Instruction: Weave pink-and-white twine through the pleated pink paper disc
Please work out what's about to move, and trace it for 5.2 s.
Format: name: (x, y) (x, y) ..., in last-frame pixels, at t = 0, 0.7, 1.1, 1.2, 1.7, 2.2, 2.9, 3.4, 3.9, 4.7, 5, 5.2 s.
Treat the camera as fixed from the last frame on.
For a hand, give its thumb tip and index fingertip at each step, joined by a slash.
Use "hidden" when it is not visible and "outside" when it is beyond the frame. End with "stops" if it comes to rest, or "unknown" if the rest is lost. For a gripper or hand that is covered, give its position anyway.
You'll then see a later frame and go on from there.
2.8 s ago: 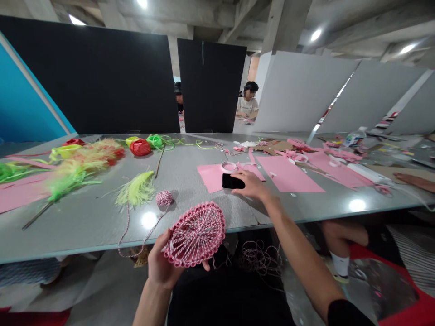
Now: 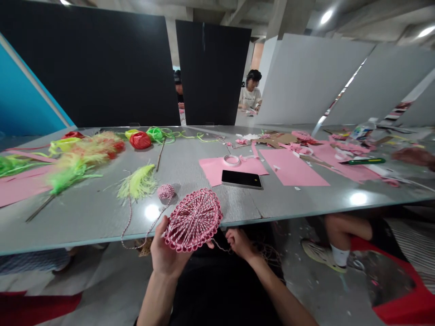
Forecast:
pleated pink paper disc woven with twine: (194, 220) (214, 224) (218, 226) (221, 228) (224, 229) (229, 232) (225, 236) (223, 230) (226, 235) (222, 240) (219, 256) (227, 223)
loose length of pink-and-white twine: (262, 249) (259, 262) (254, 249) (254, 244) (265, 242) (274, 238) (272, 265) (267, 247) (261, 250) (264, 251) stops
left hand: (170, 214)/(186, 203) (190, 218)/(207, 210) (197, 217)/(220, 214) (200, 218)/(223, 215) (202, 219)/(223, 214) (208, 220)/(229, 216) (207, 221)/(222, 218) (202, 226)/(218, 219) (211, 239)/(223, 236) (198, 236)/(207, 240) (188, 246)/(211, 228) (194, 215)/(206, 211)
right hand: (220, 236)/(221, 233) outside (253, 241)/(274, 271) (253, 234)/(274, 262) (272, 207)/(289, 229) (265, 178)/(260, 177) (218, 215)/(217, 219) (254, 200)/(250, 206) (244, 208)/(235, 209) (241, 212)/(231, 208) (240, 247)/(224, 218) (239, 220)/(238, 202)

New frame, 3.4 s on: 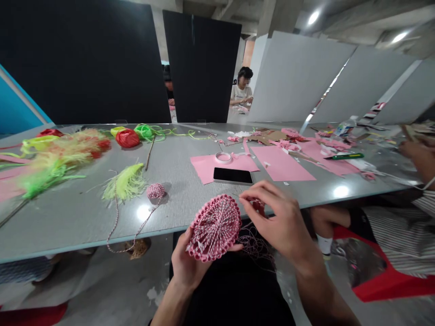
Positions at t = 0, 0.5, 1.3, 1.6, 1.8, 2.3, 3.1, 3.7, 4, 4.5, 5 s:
pleated pink paper disc woven with twine: (215, 227) (217, 233) (213, 238) (210, 254) (218, 221) (205, 215) (180, 213) (175, 214) (177, 213) stops
black smartphone: (233, 176) (233, 176) (233, 176) (233, 176) (233, 176) (233, 176) (233, 176) (234, 174) (233, 173) (247, 160) (250, 164)
left hand: (193, 224)/(209, 217) (201, 237)/(214, 234) (189, 235)/(199, 238) (178, 246)/(202, 226) (185, 213)/(198, 209) (214, 232)/(191, 198) (189, 217)/(175, 194) (184, 218)/(169, 194) stops
right hand: (244, 197)/(240, 202) (234, 204)/(225, 206) (231, 209)/(221, 205) (230, 244)/(214, 215) (230, 217)/(229, 199) (214, 226)/(206, 211) (258, 173)/(254, 175) (246, 176)/(244, 169) (237, 178)/(238, 165) (244, 166)/(259, 157) (248, 171)/(261, 160)

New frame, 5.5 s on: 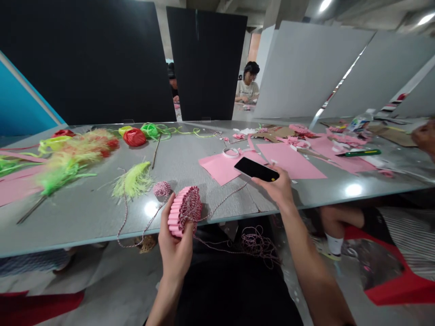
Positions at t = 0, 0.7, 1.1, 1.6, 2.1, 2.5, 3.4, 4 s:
pleated pink paper disc woven with twine: (184, 211) (203, 218) (206, 219) (203, 216) stops
black smartphone: (257, 170) (255, 182) stops
loose length of pink-and-white twine: (256, 242) (261, 241) (234, 236) (231, 233) (235, 234) (241, 238) (238, 238) (222, 244)
left hand: (190, 216)/(174, 194) (208, 225)/(193, 202) (213, 230)/(200, 205) (207, 226)/(195, 203) (208, 225)/(199, 203) (208, 224)/(199, 202) (206, 224)/(198, 202) (205, 225)/(197, 202)
right hand: (254, 177)/(268, 167) (213, 222)/(209, 225) (213, 230)/(213, 234) (212, 227)/(212, 224) (223, 215)/(222, 213) (236, 199)/(234, 201) (235, 202)/(235, 204) (216, 219)/(213, 224)

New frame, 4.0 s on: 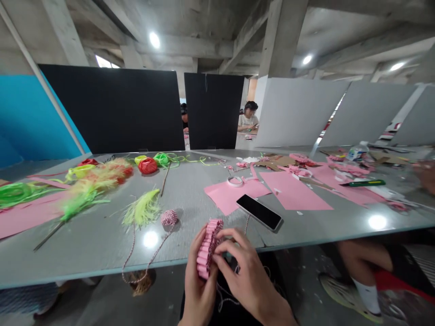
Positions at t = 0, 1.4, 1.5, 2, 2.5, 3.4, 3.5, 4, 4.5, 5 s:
pleated pink paper disc woven with twine: (209, 247) (215, 250) (213, 248) (213, 250) (215, 250) (219, 250) (218, 251) (217, 250) (218, 250) (221, 253)
loose length of pink-and-white twine: (228, 281) (233, 291) (231, 292) (231, 292) (232, 290) (235, 288) (240, 279) (239, 278) (239, 276) (234, 290)
left hand: (211, 258)/(204, 233) (216, 260)/(211, 235) (215, 260)/(208, 235) (215, 260)/(208, 235) (215, 260)/(210, 236) (220, 262)/(217, 237) (219, 260)/(217, 236) (218, 259)/(215, 235) (219, 260)/(217, 236) (222, 264)/(220, 238)
right hand: (221, 252)/(219, 257) (226, 256)/(225, 247) (220, 260)/(219, 262) (222, 257)/(220, 262) (234, 252)/(230, 260) (232, 258)/(230, 265) (250, 245)/(248, 251) (257, 244)/(256, 250) (254, 242)/(252, 245) (231, 256)/(230, 255)

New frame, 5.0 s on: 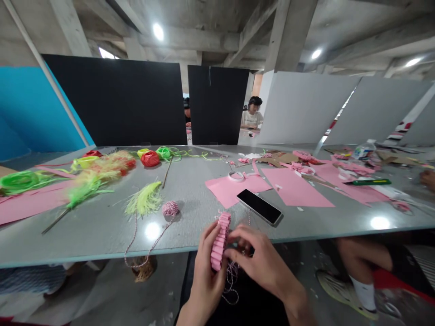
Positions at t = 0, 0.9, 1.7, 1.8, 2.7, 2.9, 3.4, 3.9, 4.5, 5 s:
pleated pink paper disc woven with twine: (220, 241) (216, 239) (216, 238) (216, 238) (215, 238) stops
left hand: (221, 252)/(219, 227) (219, 250)/(215, 225) (218, 248)/(212, 224) (219, 249)/(212, 225) (218, 247)/(211, 225) stops
right hand: (230, 245)/(228, 244) (230, 252)/(232, 259) (234, 236)/(234, 233) (221, 250)/(220, 250) (225, 243)/(222, 241) (245, 227)/(244, 231) (247, 225)/(248, 229) (247, 224)/(245, 226) (223, 243)/(221, 245) (222, 242)/(218, 245)

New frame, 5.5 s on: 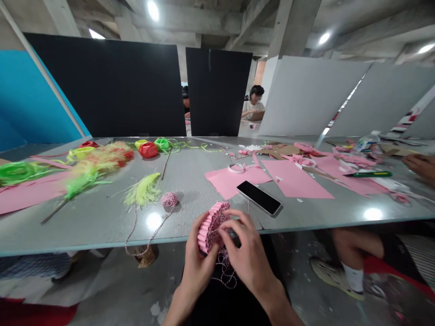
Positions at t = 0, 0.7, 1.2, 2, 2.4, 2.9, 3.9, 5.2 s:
loose length of pink-and-white twine: (225, 265) (226, 268) (226, 263) (228, 264) (227, 268) (230, 261) (230, 258) (232, 254)
right hand: (227, 226)/(222, 231) (223, 231)/(221, 231) (231, 223)/(229, 229) (230, 224)/(229, 229) (225, 230)/(222, 233) (235, 220)/(232, 225) (242, 216)/(244, 220) (251, 213)/(252, 215)

